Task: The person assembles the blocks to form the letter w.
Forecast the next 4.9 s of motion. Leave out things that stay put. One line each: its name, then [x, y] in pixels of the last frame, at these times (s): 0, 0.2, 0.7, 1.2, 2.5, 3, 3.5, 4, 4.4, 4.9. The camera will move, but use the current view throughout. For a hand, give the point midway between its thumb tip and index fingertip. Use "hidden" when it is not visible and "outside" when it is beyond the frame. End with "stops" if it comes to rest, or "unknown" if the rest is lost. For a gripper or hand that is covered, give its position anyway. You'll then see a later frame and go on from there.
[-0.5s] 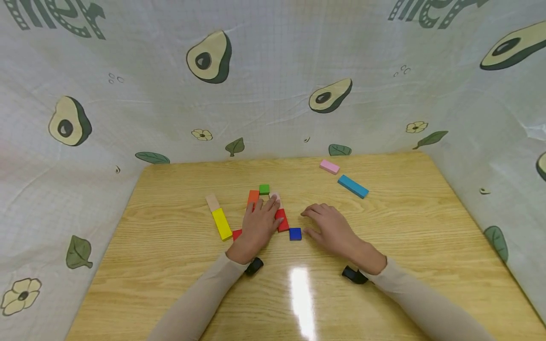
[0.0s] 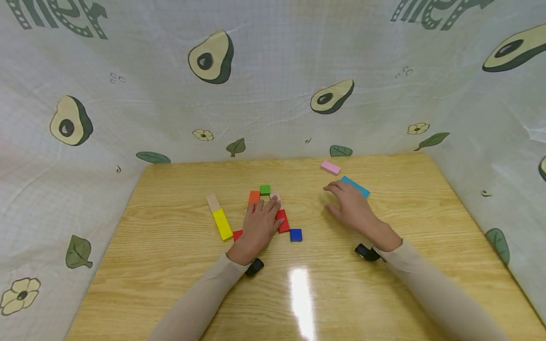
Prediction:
long light blue block: [356, 186] [355, 186] [353, 187] [353, 186] [351, 192] [339, 201] [319, 214] [311, 215] stops
right hand: [328, 198] [333, 189] [339, 178] [351, 181] [351, 192] [340, 201] [319, 215] [310, 219] stops

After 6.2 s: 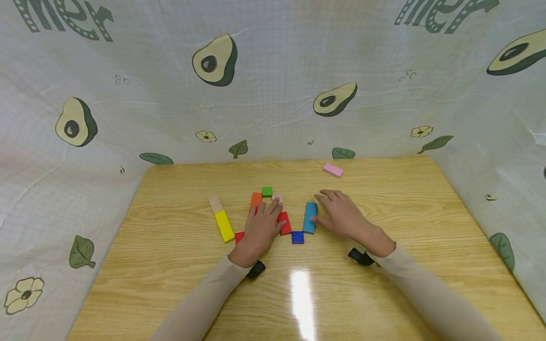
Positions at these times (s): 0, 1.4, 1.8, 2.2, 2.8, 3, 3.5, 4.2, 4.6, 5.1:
pink rectangular block: [333, 170] [330, 171] [329, 172] [328, 173] [324, 181] [320, 186] [314, 191] stops
right hand: [318, 209] [338, 178] [335, 171] [331, 173] [327, 182] [323, 186] [317, 193] stops

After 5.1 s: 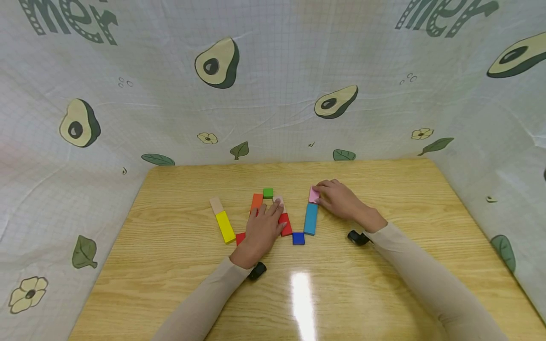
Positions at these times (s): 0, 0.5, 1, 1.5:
right hand: [318, 195] [317, 195] [325, 196] [341, 201]

